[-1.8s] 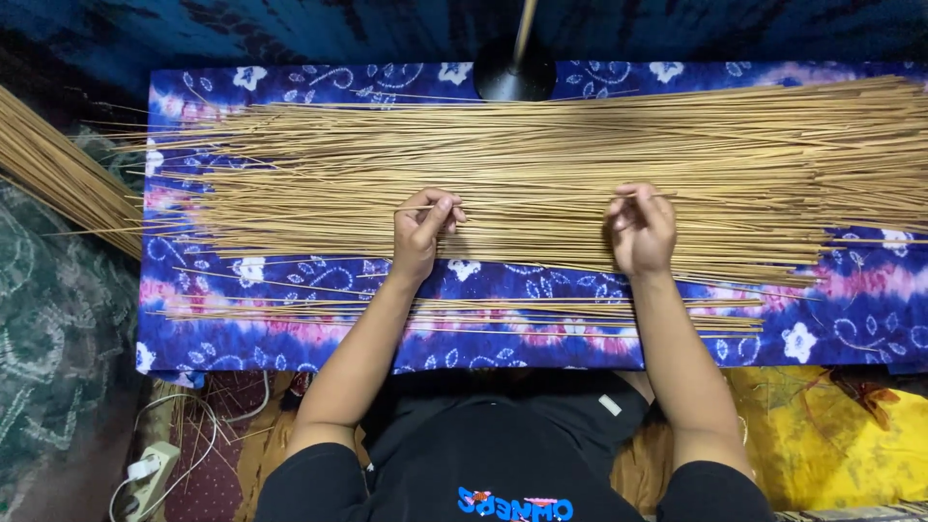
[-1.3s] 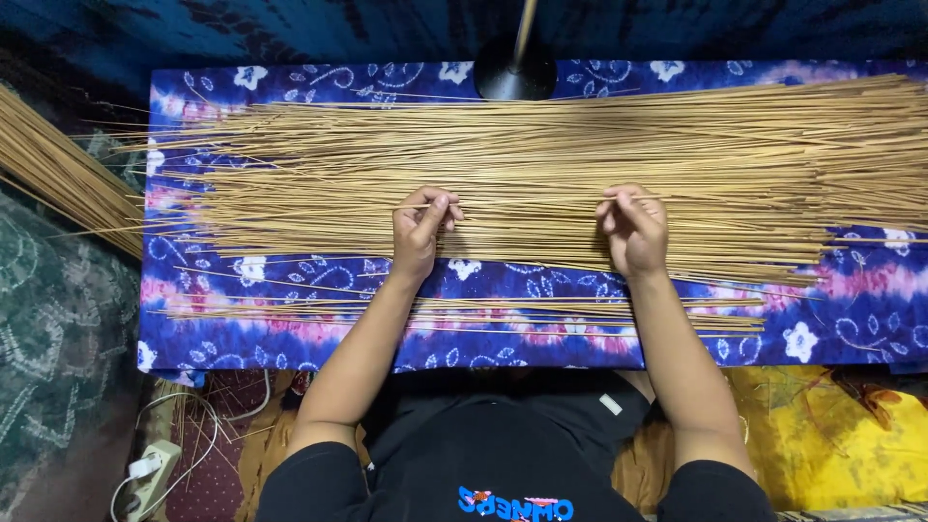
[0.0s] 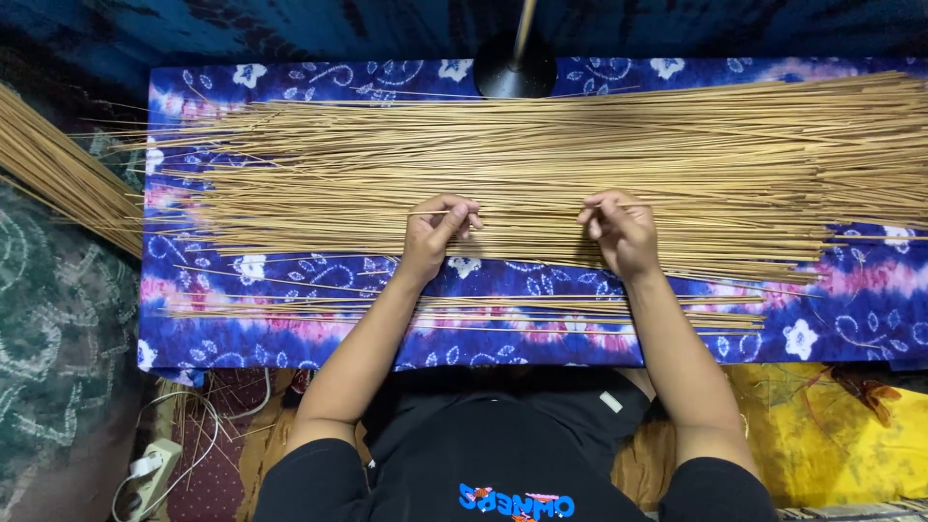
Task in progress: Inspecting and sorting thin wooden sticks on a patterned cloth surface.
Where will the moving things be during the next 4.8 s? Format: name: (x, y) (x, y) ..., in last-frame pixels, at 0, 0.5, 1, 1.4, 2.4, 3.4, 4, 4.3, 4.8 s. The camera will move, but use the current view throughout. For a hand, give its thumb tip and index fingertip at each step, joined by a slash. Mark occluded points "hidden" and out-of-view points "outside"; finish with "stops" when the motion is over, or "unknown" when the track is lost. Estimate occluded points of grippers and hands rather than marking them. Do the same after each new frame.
thin wooden stick: (496, 209) (494, 208) (489, 204) (492, 207) (487, 201) stops
left hand: (467, 202)/(480, 205) (459, 200)/(475, 204) (450, 198)/(466, 201) (455, 199)/(471, 201) (445, 194)/(461, 197) (433, 188)/(450, 190) (439, 192)/(456, 194) stops
right hand: (608, 199)/(590, 201) (613, 199)/(587, 202) (620, 205)/(602, 195) (618, 199)/(601, 193) (629, 209)/(623, 183) (663, 193)/(661, 172) (668, 188)/(669, 167) (638, 195)/(630, 178) (624, 188)/(607, 184)

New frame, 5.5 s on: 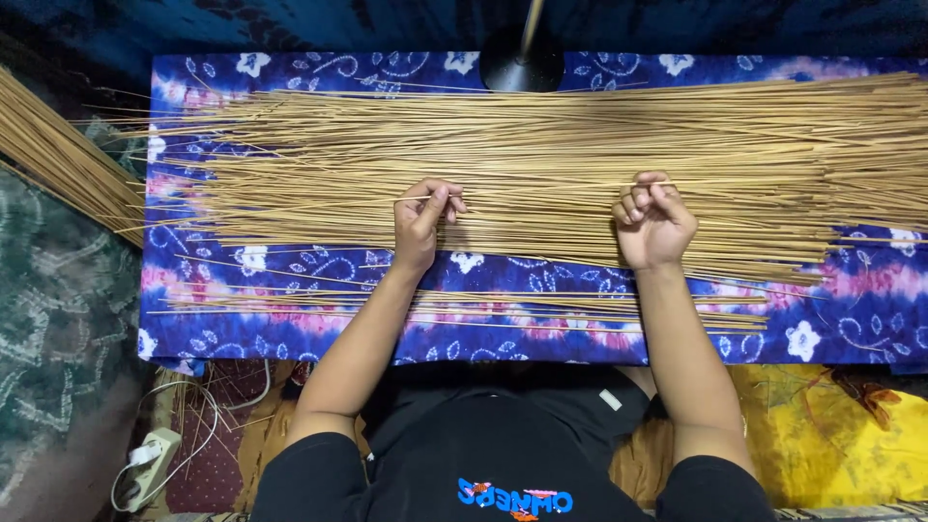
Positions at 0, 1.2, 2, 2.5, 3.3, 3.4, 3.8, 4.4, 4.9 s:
thin wooden stick: (490, 193) (490, 192) (491, 191) (496, 191) (500, 187) (505, 181) (524, 189) (523, 210) (523, 209)
left hand: (445, 186)/(462, 189) (439, 184)/(455, 186) (440, 185)/(456, 185) (441, 186)/(460, 186) (449, 184)/(466, 183) (443, 175)/(459, 175) (477, 180)/(492, 182) (484, 198)/(499, 202) (488, 199)/(500, 199)
right hand: (654, 188)/(644, 175) (643, 185)/(616, 183) (640, 191)/(617, 186) (659, 184)/(636, 183) (641, 176)/(622, 178) (649, 170)/(626, 175) (604, 180)/(580, 184) (592, 197)/(575, 209) (584, 200)/(561, 206)

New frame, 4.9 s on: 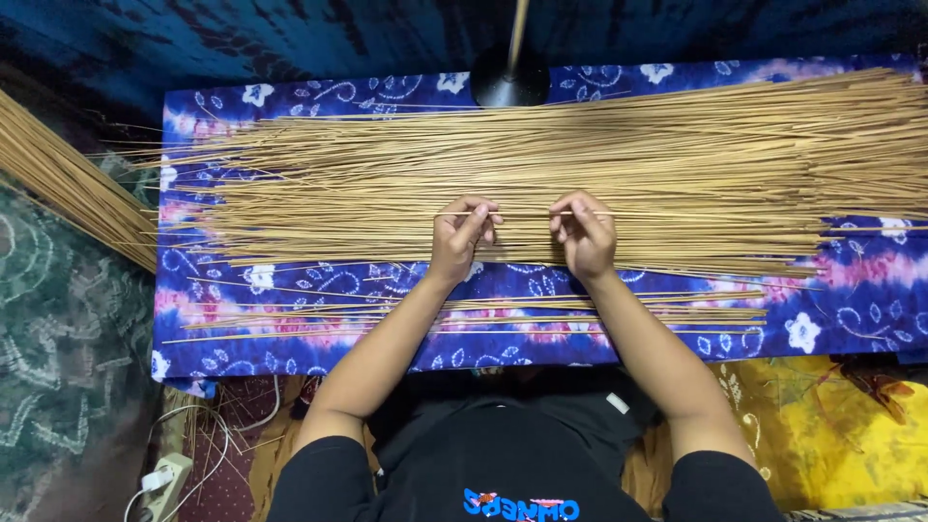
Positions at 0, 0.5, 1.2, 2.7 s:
thin wooden stick: (518, 213) (514, 221) (514, 286) (514, 305)
left hand: (483, 205)/(495, 205) (473, 218)/(486, 212) (467, 282)/(478, 281) (472, 303)/(484, 299)
right hand: (576, 201)/(554, 208) (596, 209)/(573, 212) (583, 280)/(566, 278) (587, 298)/(571, 299)

